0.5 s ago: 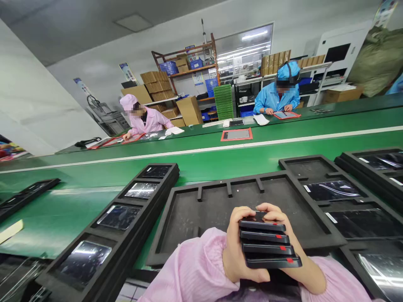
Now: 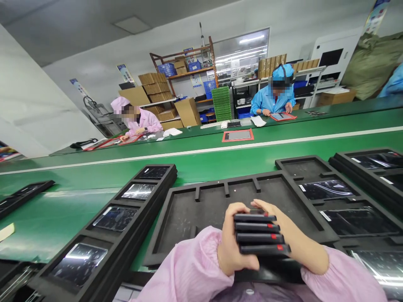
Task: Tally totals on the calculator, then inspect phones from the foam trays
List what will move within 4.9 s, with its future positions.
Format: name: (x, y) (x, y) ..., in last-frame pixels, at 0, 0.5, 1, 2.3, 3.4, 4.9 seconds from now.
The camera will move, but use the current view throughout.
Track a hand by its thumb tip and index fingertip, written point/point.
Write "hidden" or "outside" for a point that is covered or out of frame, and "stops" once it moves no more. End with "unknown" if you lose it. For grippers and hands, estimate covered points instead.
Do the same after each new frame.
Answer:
stack of dark phones: (259, 234) (250, 206) (246, 208) (257, 178) (261, 226) (254, 215)
left hand: (263, 269)/(247, 207) (239, 171)/(243, 175) (238, 169)/(243, 173) (254, 195)/(246, 171) (254, 233)/(252, 210) unknown
right hand: (256, 227)/(250, 204) (244, 197)/(245, 192) (244, 182)/(241, 184) (252, 180)/(257, 171) (262, 241)/(260, 213) (255, 233)/(256, 208)

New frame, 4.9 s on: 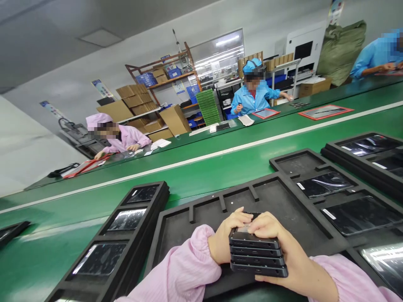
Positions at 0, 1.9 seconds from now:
stack of dark phones: (256, 250) (269, 235)

